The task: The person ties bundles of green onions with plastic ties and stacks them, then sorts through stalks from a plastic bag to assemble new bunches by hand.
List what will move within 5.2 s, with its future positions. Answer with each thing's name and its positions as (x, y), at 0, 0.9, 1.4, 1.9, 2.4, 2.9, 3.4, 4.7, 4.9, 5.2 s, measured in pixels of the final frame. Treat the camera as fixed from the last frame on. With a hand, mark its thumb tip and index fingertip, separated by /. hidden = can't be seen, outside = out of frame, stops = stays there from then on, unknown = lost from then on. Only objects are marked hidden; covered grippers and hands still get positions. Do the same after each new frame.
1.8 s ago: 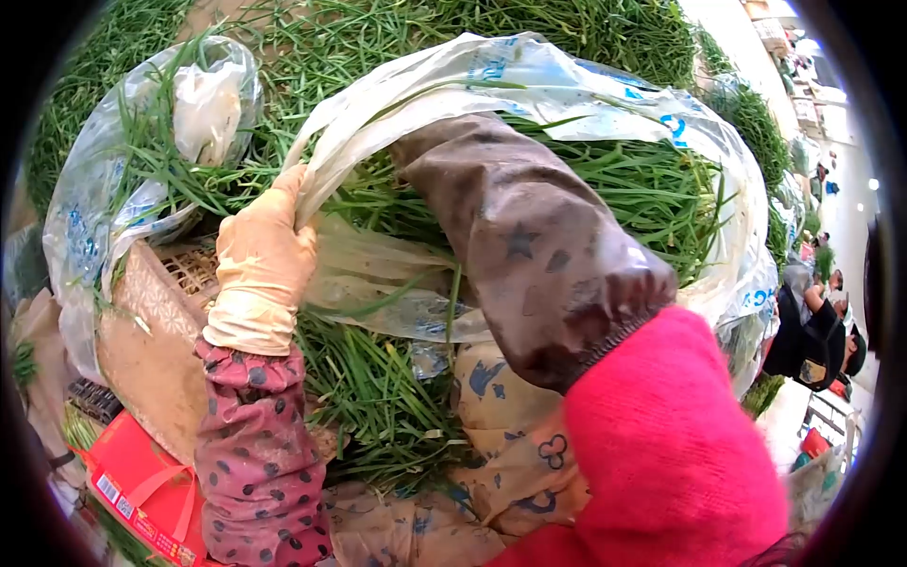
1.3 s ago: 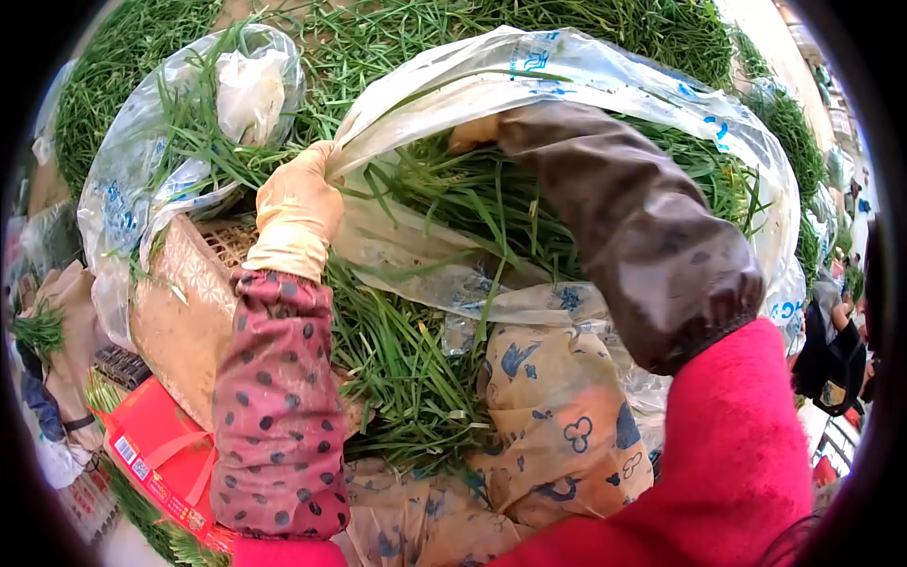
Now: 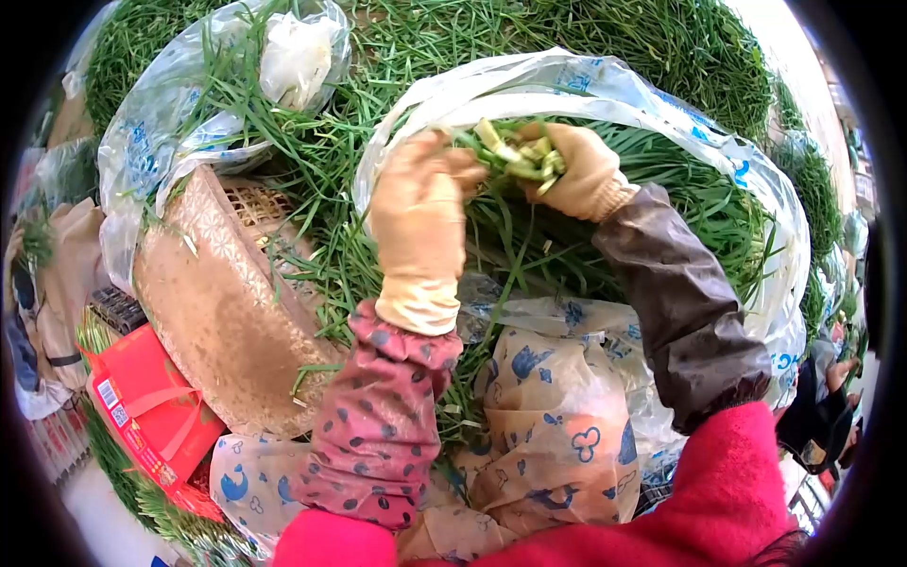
bunch of green onions: (531, 167) (834, 252) hidden outside outside (153, 492) (187, 544) outside outside (303, 562)
left hand: (440, 174)/(439, 131) (477, 213)/(493, 162) outside (212, 561)/(202, 526) outside (161, 485)/(145, 443) (249, 565)/(269, 519) outside outside outside

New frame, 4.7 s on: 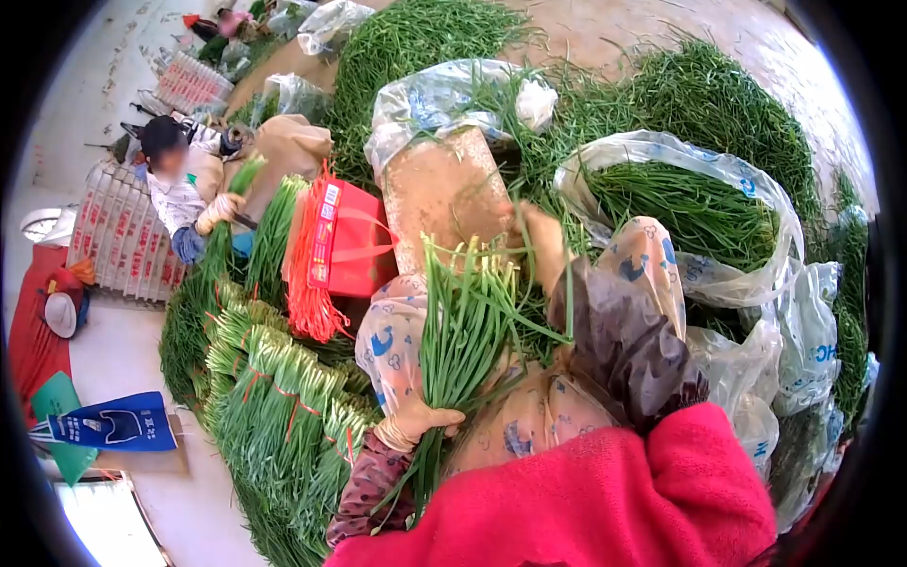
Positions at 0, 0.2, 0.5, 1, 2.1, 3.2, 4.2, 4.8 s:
bunch of green onions: (453, 354) (422, 366) (420, 355) (435, 363) (414, 356) (396, 353) (368, 343) (355, 348)
left hand: (461, 417)/(465, 391) (444, 420)/(445, 389) (437, 406)/(434, 383) (431, 425)/(423, 389) (413, 400)/(399, 372) (415, 396)/(404, 368) (393, 397)/(402, 365) (383, 419)/(402, 381)
right hand: (518, 209)/(505, 213) (593, 165)/(583, 158) (458, 310)/(467, 268) (515, 248)/(506, 239) (490, 285)/(489, 274) (543, 310)/(538, 307) (475, 279)/(484, 286) (508, 204)/(498, 207)

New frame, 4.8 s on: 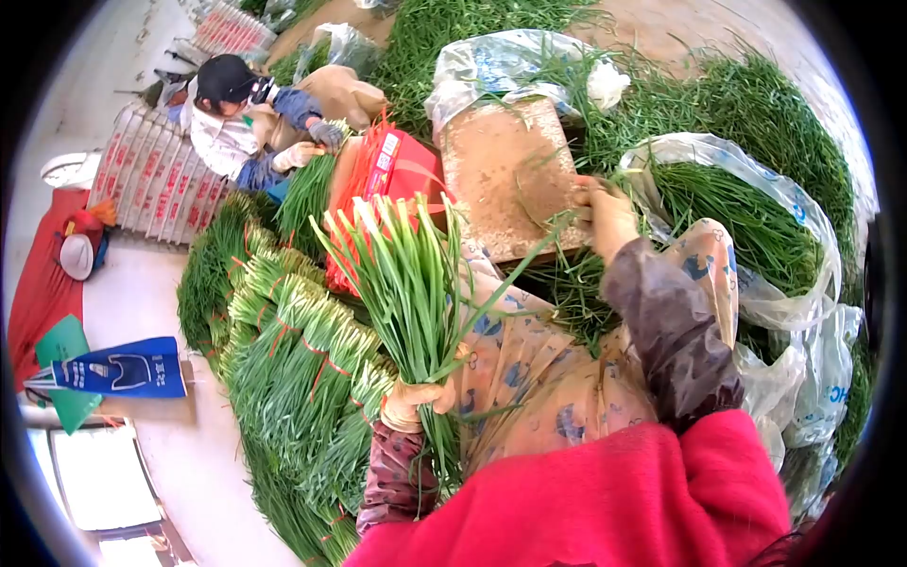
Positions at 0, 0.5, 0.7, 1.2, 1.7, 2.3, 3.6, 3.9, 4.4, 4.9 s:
bunch of green onions: (415, 312) (413, 302) (395, 307) (409, 297) (387, 297) (546, 321) (584, 350) (570, 344) (577, 368) (564, 376)
left hand: (439, 394)/(460, 353) (437, 381)/(458, 340) (417, 354)/(433, 322) (435, 365)/(450, 333) (415, 354)/(422, 337) (511, 405)/(514, 338) (567, 380)/(581, 345) (547, 369)/(563, 331) (566, 381)/(577, 326) (513, 299)/(515, 278)
right hand: (589, 182)/(578, 182) (477, 322)/(463, 293) (529, 405)/(518, 400) (467, 316)/(457, 292) (540, 277)/(543, 245) (579, 227)/(529, 244) (637, 240)/(627, 238) (669, 288)/(680, 231) (615, 315)/(616, 294) (620, 320)/(620, 310)

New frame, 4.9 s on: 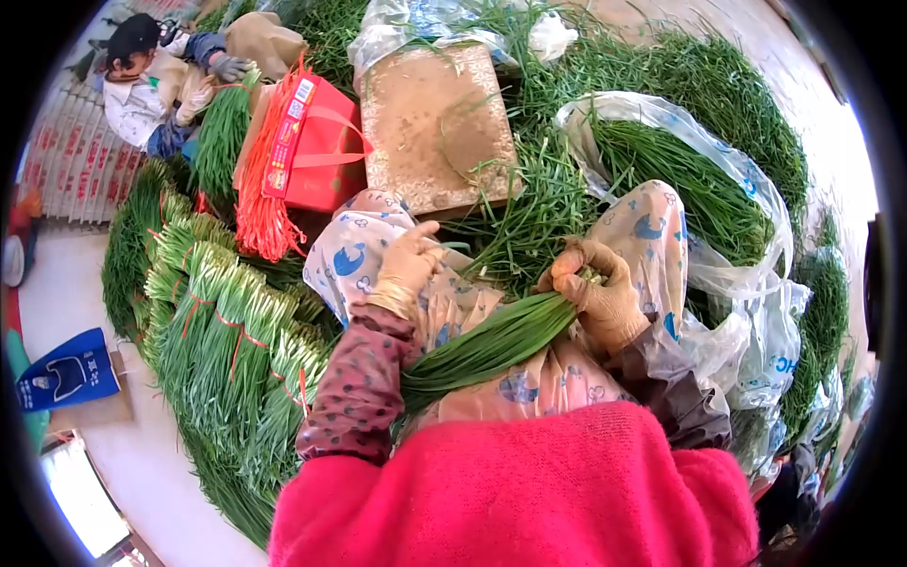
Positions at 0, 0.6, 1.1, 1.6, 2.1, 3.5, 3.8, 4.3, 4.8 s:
bunch of green onions: (496, 344) (546, 171) (463, 205) (452, 205) (311, 190) (480, 191) (492, 183) (529, 154) (522, 122)
red plastic tie: hidden hidden hidden hidden hidden hidden (211, 203) (436, 107) (425, 110)
left hand: (435, 255)/(437, 231) (379, 233)/(364, 194) (440, 162)/(475, 125) (422, 133)/(425, 112) (239, 148)/(240, 111) (248, 207)/(243, 205) (188, 224)/(192, 216) (430, 92)/(431, 88) (401, 124)/(396, 114)
right hand: (561, 282)/(560, 270) (621, 23)/(623, 19) (372, 74)/(377, 64) (357, 80)/(373, 36) (512, 173)/(515, 122) (486, 210)/(487, 173) (491, 197)/(494, 162) (519, 155)/(531, 135) (511, 119)/(528, 93)

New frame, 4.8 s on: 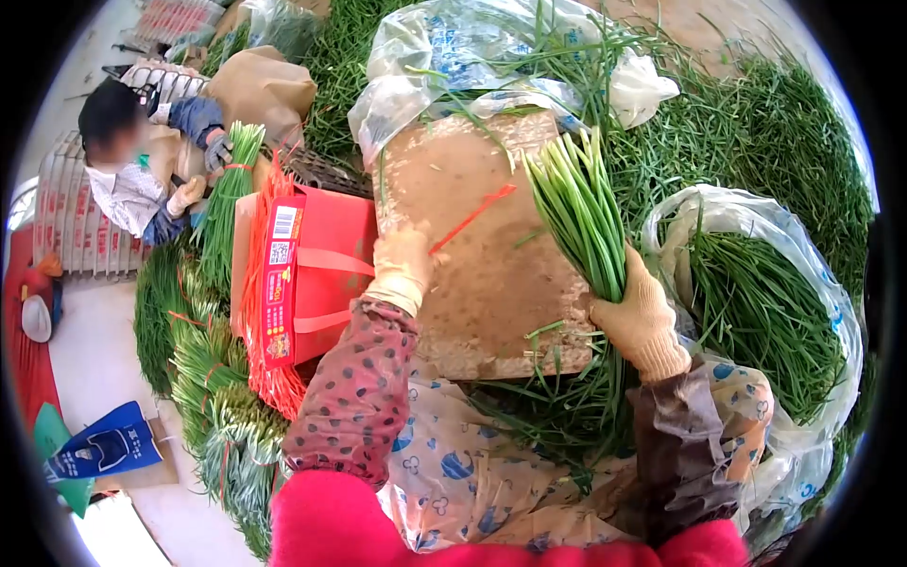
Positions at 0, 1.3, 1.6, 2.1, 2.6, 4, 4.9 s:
bunch of green onions: (604, 262) (555, 242) stops
bunch of green onions: hidden hidden (736, 295) (774, 288) (741, 311) (786, 305) hidden
red plastic tie: (465, 223) (458, 268) stops
left hand: (432, 249)/(425, 230) (553, 308)/(531, 293) (724, 334)/(719, 310) (754, 332)/(739, 303) (719, 298)/(715, 288) (763, 373)/(762, 340) (713, 311)/(735, 275)
right hand: (593, 299)/(621, 236) (741, 314)/(752, 270) (733, 306)/(744, 260) (776, 319)/(800, 280) (764, 376)/(779, 337) (782, 300)/(794, 278) unknown

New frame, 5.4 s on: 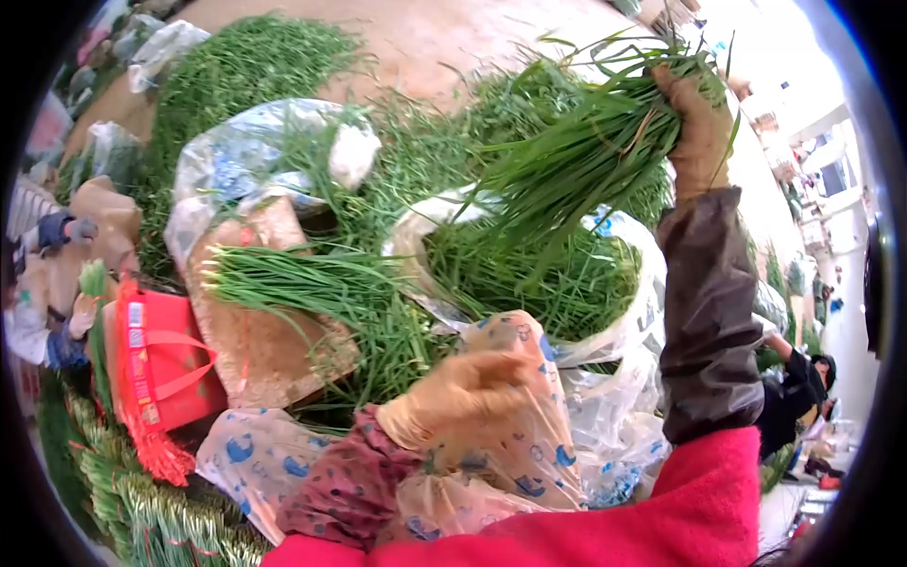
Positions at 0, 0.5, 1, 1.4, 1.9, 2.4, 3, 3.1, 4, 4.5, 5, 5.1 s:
bunch of green onions: (602, 142) (272, 389) (212, 388) (191, 351) (211, 378) (255, 412) (327, 485) (317, 482) (263, 491) (276, 494) (294, 524) (299, 521)
left hand: (513, 403)/(526, 361) (244, 396)/(296, 324) (290, 433)/(265, 398) (286, 407)/(250, 369) (252, 388)/(228, 353) (268, 513)/(277, 467) (299, 526)/(329, 490) (299, 524)/(327, 487) (281, 541)/(300, 509) (308, 563)/(321, 533) outside outside
right hand: (664, 76)/(656, 72) (419, 356)/(394, 306) (435, 376)/(417, 259) (221, 427)/(186, 311) (238, 430)/(161, 347) (252, 446)/(216, 412) outside outside (349, 437)/(342, 426) (295, 432)/(283, 390) (356, 425)/(336, 378) (330, 474)/(311, 415)

